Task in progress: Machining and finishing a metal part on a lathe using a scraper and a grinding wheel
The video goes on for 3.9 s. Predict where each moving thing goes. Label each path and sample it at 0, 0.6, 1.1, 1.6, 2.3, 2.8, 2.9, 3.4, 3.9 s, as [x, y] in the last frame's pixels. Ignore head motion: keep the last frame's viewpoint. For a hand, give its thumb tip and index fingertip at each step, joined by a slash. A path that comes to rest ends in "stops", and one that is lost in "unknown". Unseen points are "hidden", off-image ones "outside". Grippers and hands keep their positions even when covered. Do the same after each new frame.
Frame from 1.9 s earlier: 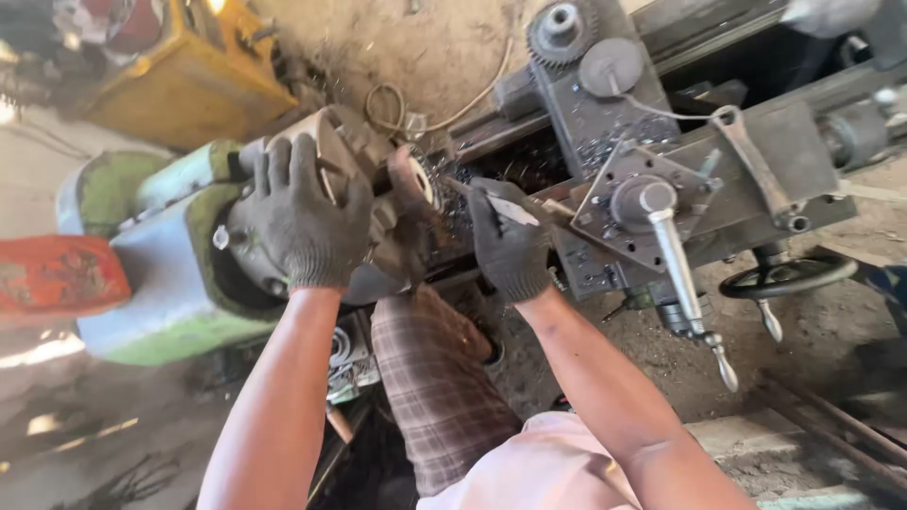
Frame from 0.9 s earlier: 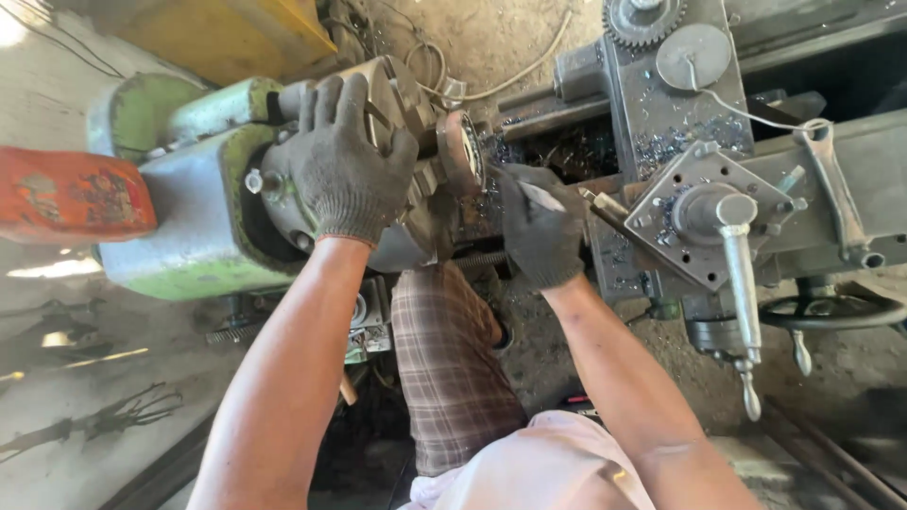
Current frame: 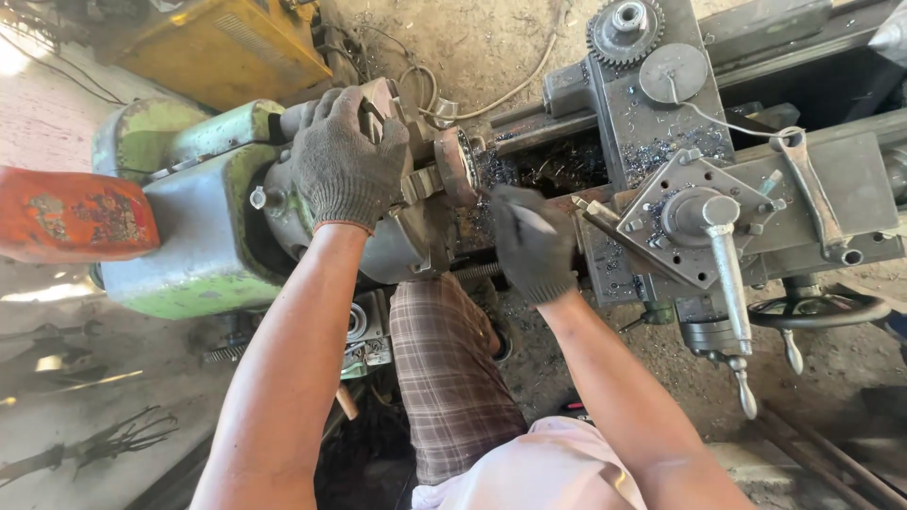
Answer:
flat metal scraper: [522, 213] [510, 217] [529, 215] [530, 194] [508, 214] [562, 194] [546, 195] [545, 191] [536, 204]
left hand: [391, 121]/[366, 101] [389, 115]/[367, 111] [394, 127]/[365, 113] [396, 122]/[364, 97] [394, 129]/[364, 114] [394, 122]/[364, 113] [395, 123]/[368, 120] [399, 120]/[368, 109] [394, 118]/[370, 112]
right hand: [498, 206]/[489, 203] [494, 203]/[485, 198] [484, 196]/[489, 197] [500, 167]/[514, 186] [479, 204]/[481, 201] [542, 184]/[532, 190] [517, 183]/[516, 187] [529, 174]/[524, 190] [499, 195]/[500, 194]

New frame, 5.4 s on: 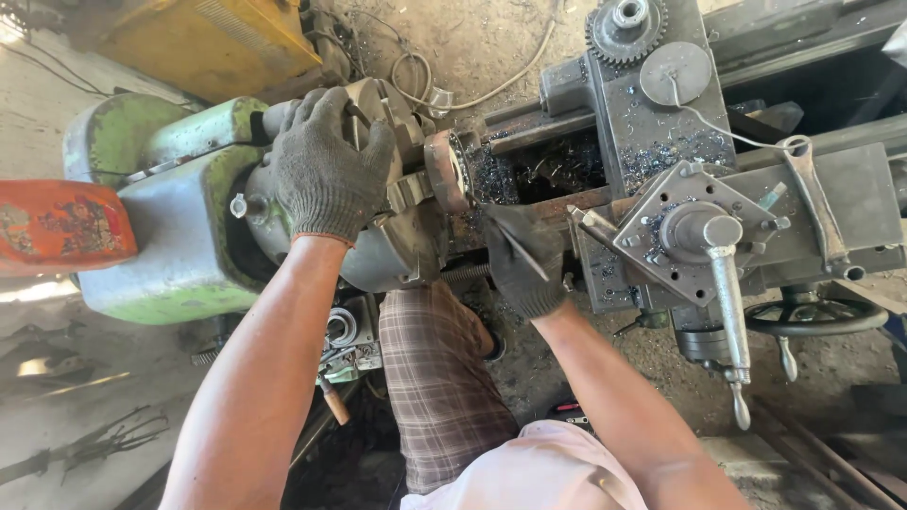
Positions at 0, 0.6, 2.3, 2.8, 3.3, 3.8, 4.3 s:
flat metal scraper: [513, 242] [519, 207] [498, 223] [503, 185] [483, 183] [496, 203] [500, 213]
round steel lathe chuck: [377, 187] [379, 192] [393, 157] [396, 151] [399, 144] [396, 149] [402, 165]
left hand: [377, 126]/[352, 110] [380, 126]/[351, 103] [387, 156]/[377, 104] unknown
right hand: [489, 224]/[486, 211] [485, 199]/[487, 195] [494, 216]/[491, 220] [490, 187]/[496, 195] [483, 190]/[479, 192] [493, 205]/[487, 197] [491, 211]/[489, 212]

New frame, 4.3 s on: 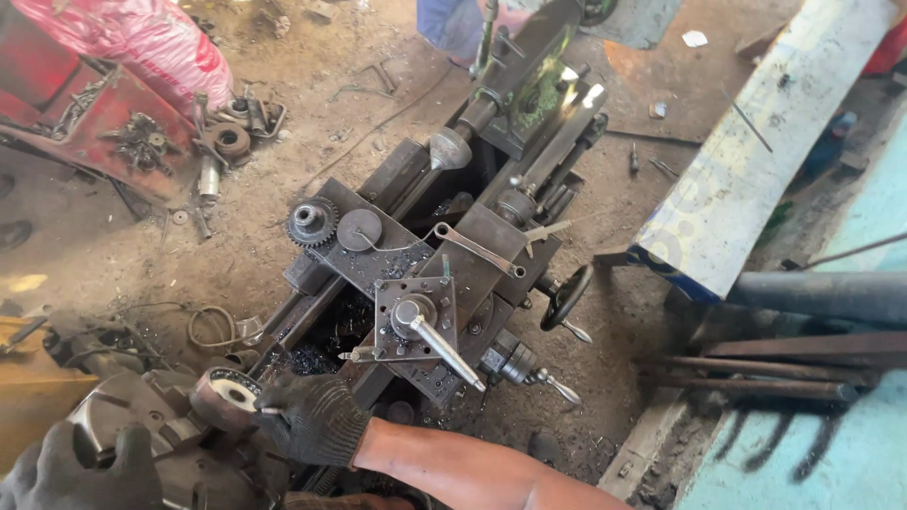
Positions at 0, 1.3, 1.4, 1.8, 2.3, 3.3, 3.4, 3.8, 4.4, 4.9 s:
flat metal scraper: [268, 411] [304, 399] [313, 396] [292, 421] [292, 438] [284, 416] [289, 407] [287, 429] [300, 436] [298, 420]
round steel lathe chuck: [156, 439] [146, 471] stops
left hand: [121, 433]/[103, 471] [107, 416]/[73, 432] [115, 421]/[72, 426] [104, 428]/[77, 442] [109, 431]/[69, 434] [104, 427]/[73, 436] [100, 425]/[73, 433] [103, 425]/[76, 443] [105, 426]/[75, 448] [99, 428]/[77, 434]
right hand: [256, 416]/[261, 416] [264, 409]/[272, 395] [263, 409]/[280, 398] [266, 425]/[255, 429] [258, 425]/[262, 429] [264, 419]/[253, 411] [260, 413]/[259, 408] [271, 426]/[257, 426] [290, 443]/[275, 426] [270, 426]/[266, 419]

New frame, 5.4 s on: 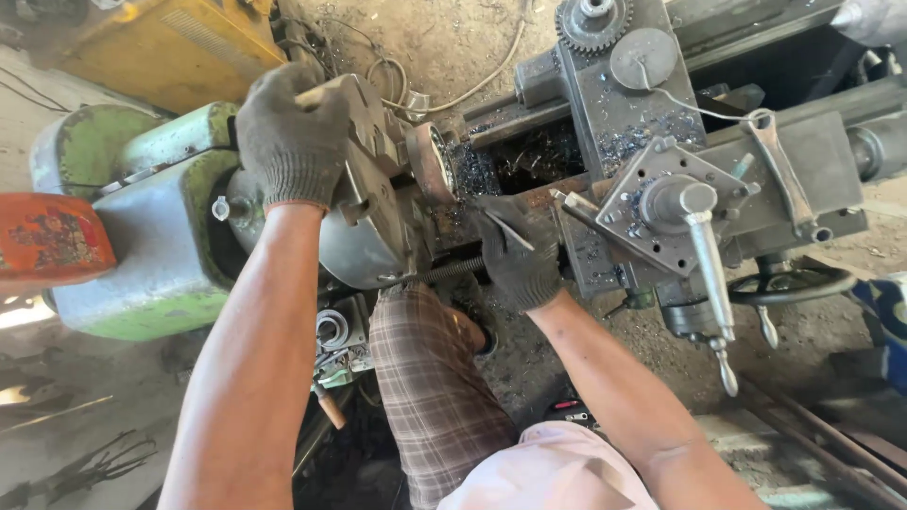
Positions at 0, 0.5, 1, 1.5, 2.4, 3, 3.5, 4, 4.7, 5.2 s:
flat metal scraper: [503, 227] [482, 237] [473, 197] [462, 155] [465, 166] [482, 199] [468, 219] [476, 208] [477, 235] [480, 257]
round steel lathe chuck: [360, 184] [370, 175] [388, 160] [367, 148] [379, 157] [375, 154] [370, 150] [366, 146] [378, 150] [380, 189]
left hand: [312, 94]/[324, 105] [382, 131]/[349, 130] [361, 139]/[345, 158] [355, 169]/[338, 165] [353, 128]/[334, 160] [356, 123]/[334, 157] unknown
right hand: [461, 242]/[449, 240] [444, 229]/[435, 247] [467, 197]/[465, 193] [461, 159]/[459, 143] [463, 180]/[465, 177] [469, 199]/[467, 190] [465, 209]/[466, 189] [472, 196]/[479, 187] [475, 225]/[476, 211] [459, 249]/[441, 232]

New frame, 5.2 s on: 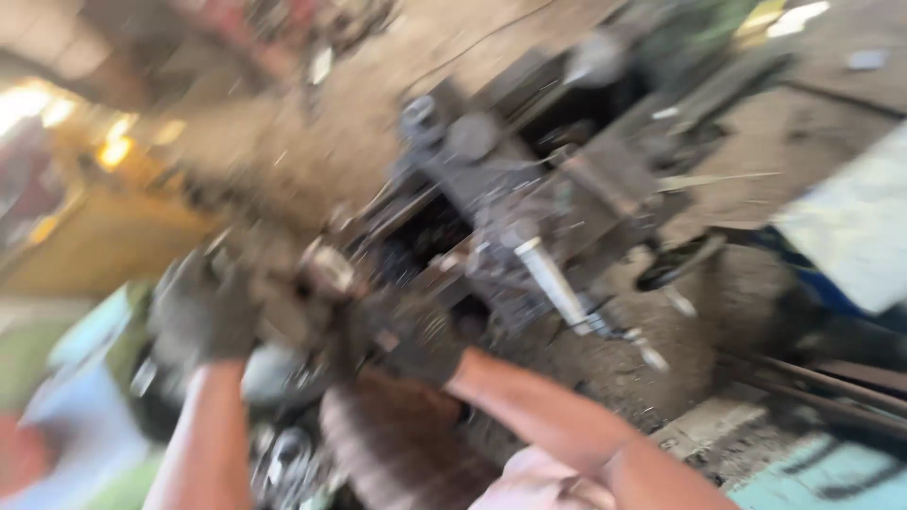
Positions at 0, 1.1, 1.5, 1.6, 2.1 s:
flat metal scraper: [383, 337] [392, 319] [386, 304] [395, 309] [390, 325]
round steel lathe chuck: [272, 312] [256, 311] stops
left hand: [237, 251]/[225, 263] [226, 266]/[198, 249] [220, 267]/[210, 271] [218, 266]/[211, 274] [226, 267]/[202, 256]
right hand: [358, 337]/[342, 328] [395, 321]/[378, 308] [371, 304]/[360, 300] [380, 312]/[369, 304] [378, 329]/[372, 316]

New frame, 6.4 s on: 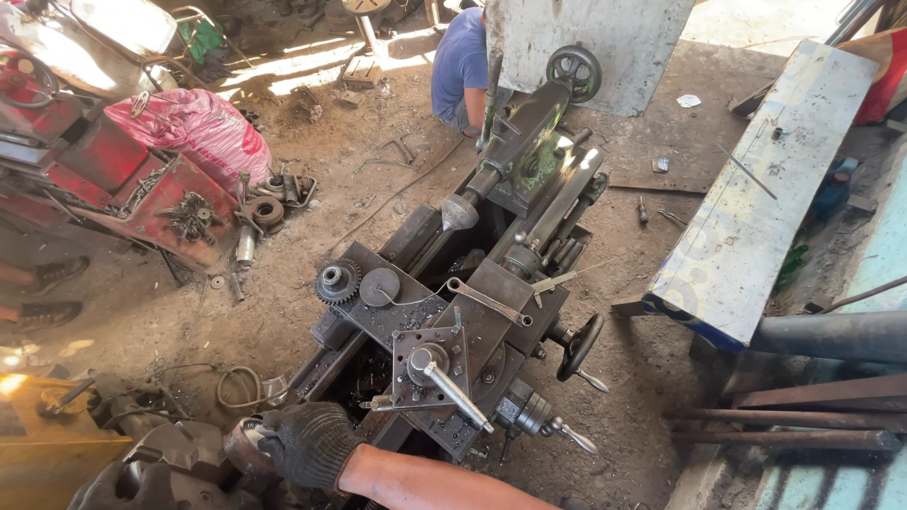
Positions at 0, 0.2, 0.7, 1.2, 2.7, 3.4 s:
flat metal scraper: [259, 433] [258, 435] [263, 427] [257, 426] [261, 430] [289, 411]
round steel lathe chuck: [173, 470] [172, 469] [183, 478] [177, 489] [175, 482] outside
left hand: [148, 473]/[145, 503] [151, 468]/[151, 497] [152, 457]/[132, 435] [148, 467]/[152, 489] [140, 460]/[148, 463] [133, 461]/[131, 474]
right hand: [255, 440]/[269, 435] [260, 442]/[267, 432] [262, 440]/[276, 437] [258, 437]/[270, 435] [256, 438]/[272, 434] [282, 438]/[294, 433]

